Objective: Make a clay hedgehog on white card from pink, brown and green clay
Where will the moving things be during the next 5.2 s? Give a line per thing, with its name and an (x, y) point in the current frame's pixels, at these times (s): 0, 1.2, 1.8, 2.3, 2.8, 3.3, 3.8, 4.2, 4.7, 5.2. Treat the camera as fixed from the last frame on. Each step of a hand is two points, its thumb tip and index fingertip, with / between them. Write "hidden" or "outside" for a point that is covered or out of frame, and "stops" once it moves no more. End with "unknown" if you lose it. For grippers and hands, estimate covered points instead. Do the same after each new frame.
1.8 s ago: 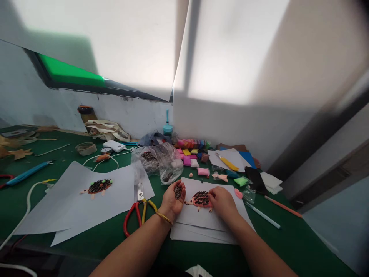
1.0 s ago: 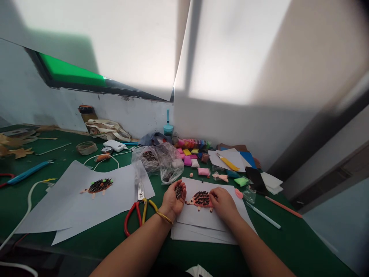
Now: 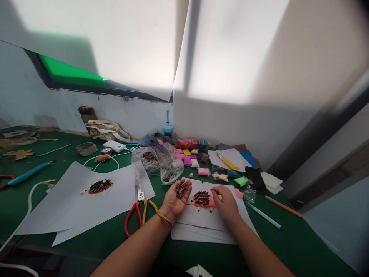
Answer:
handful of sunflower seeds: (182, 192) (197, 207) hidden hidden hidden hidden hidden hidden (181, 191) hidden
left hand: (181, 182)/(183, 181) (205, 196)/(209, 197) (191, 185)/(190, 186) (182, 183)/(182, 183) (183, 182)/(182, 183) (183, 182)/(183, 183) (183, 182)/(183, 183) (183, 182)/(182, 183) (184, 183)/(185, 183) (201, 195)/(205, 191)
right hand: (214, 190)/(211, 192) (204, 198)/(203, 204) (214, 189)/(211, 186) (216, 195)/(212, 193) (215, 197)/(211, 195) (214, 197)/(210, 197) (214, 195)/(214, 198) (214, 195)/(214, 200) (214, 192)/(214, 197) (201, 199)/(199, 200)

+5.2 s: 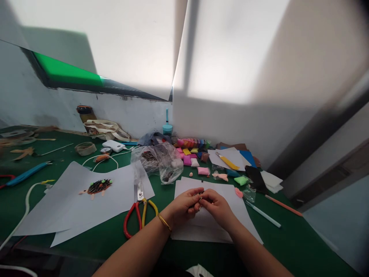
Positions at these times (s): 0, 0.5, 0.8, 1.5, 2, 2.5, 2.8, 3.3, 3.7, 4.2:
handful of sunflower seeds: hidden hidden hidden hidden hidden hidden hidden hidden (187, 194) (191, 200)
single sunflower seed: (200, 198) (217, 187) (212, 194) (213, 198) (212, 198) (211, 198) (211, 198) (211, 199) hidden hidden
left hand: (200, 195)/(205, 191) (188, 183)/(189, 182) (183, 181)/(183, 182) (183, 181)/(183, 182) (184, 181)/(183, 182) (184, 181)/(183, 182) (184, 181)/(183, 182) (184, 182)/(183, 183) (187, 184)/(189, 183) (193, 187)/(196, 186)
right hand: (201, 199)/(199, 200) (219, 189)/(218, 189) (216, 196)/(213, 193) (216, 198)/(212, 198) (215, 199)/(212, 199) (214, 199)/(211, 199) (215, 199)/(211, 198) (215, 200)/(211, 199) (203, 198)/(198, 196) (204, 190)/(202, 191)

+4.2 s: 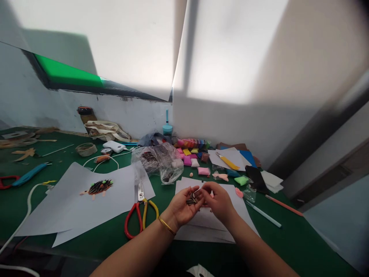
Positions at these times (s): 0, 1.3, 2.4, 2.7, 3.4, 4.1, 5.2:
handful of sunflower seeds: (191, 200) (178, 191) (178, 191) (183, 194) (192, 200) (178, 191) (179, 191)
single sunflower seed: (201, 189) (211, 202) (211, 201) hidden hidden hidden hidden
single sunflower seed: hidden hidden hidden hidden (203, 192) (212, 192) (211, 193)
left hand: (193, 188)/(196, 186) (179, 182)/(180, 182) (179, 183)/(180, 183) (180, 182)/(186, 181) (191, 183)/(199, 185) (178, 182)/(179, 180) (180, 182)/(181, 181)
right hand: (204, 190)/(202, 191) (214, 202)/(214, 206) (214, 201)/(213, 203) (210, 198)/(207, 199) (206, 192)/(204, 193) (215, 190)/(213, 192) (214, 192)/(212, 195)

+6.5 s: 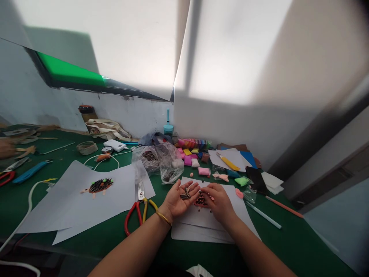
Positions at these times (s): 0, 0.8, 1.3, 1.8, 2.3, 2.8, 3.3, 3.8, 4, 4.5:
single sunflower seed: hidden hidden hidden hidden hidden hidden hidden hidden (197, 189) (218, 192)
left hand: (182, 180)/(191, 181) (175, 181)/(180, 181) (175, 181)/(180, 181) (176, 181)/(181, 181) (176, 181)/(181, 181) (176, 181)/(181, 181) (177, 181)/(182, 181) (181, 180)/(193, 181) (181, 180)/(192, 182) (174, 180)/(180, 180)
right hand: (205, 193)/(200, 190) (220, 193)/(216, 192) (216, 195)/(214, 197) (214, 196)/(212, 197) (216, 195)/(214, 197) (215, 194)/(212, 196) (216, 193)/(212, 193) (191, 198)/(186, 196) (201, 190)/(196, 190) (224, 190)/(218, 188)

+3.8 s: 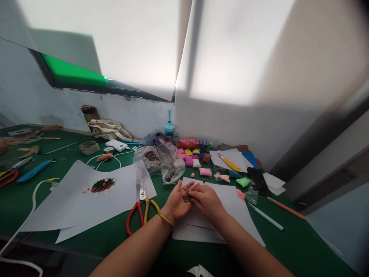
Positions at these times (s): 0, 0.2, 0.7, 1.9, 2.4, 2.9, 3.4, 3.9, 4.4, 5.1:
handful of sunflower seeds: (186, 198) (187, 198) (179, 193) hidden (180, 193) (180, 193) (180, 193) (184, 195) (189, 200) (180, 195)
single sunflower seed: hidden (199, 189) (219, 192) (216, 196) (214, 197) (216, 197) (215, 196) hidden hidden hidden
left hand: (183, 180)/(194, 181) (183, 180)/(194, 182) (176, 180)/(182, 180) unknown
right hand: (193, 198)/(188, 196) (203, 190)/(197, 190) (225, 191)/(220, 188) (219, 197)/(215, 198) (218, 197)/(215, 199) (219, 197)/(216, 198) (218, 197)/(215, 199) (211, 195)/(207, 195) (199, 189)/(195, 192) (221, 198)/(218, 199)

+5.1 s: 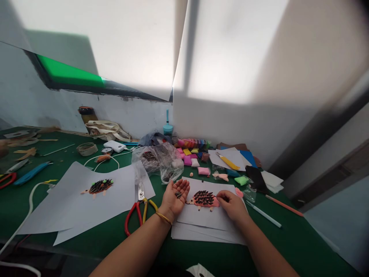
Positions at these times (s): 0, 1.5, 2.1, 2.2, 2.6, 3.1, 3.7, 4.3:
handful of sunflower seeds: (179, 195) (178, 195) (179, 195) (179, 195) (181, 196) (184, 199) (187, 201) (188, 202)
left hand: (174, 180)/(180, 180) (175, 180)/(181, 180) (175, 180)/(182, 180) (175, 180)/(182, 180) (176, 179)/(186, 180) (180, 179)/(193, 181) (182, 179)/(199, 183) (183, 179)/(200, 184)
right hand: (220, 197)/(216, 198) (218, 201)/(216, 199) (216, 198)/(213, 201) (216, 198)/(213, 201) (214, 196)/(210, 197) (187, 200)/(185, 201) (191, 202)/(189, 203) (193, 203)/(190, 204)

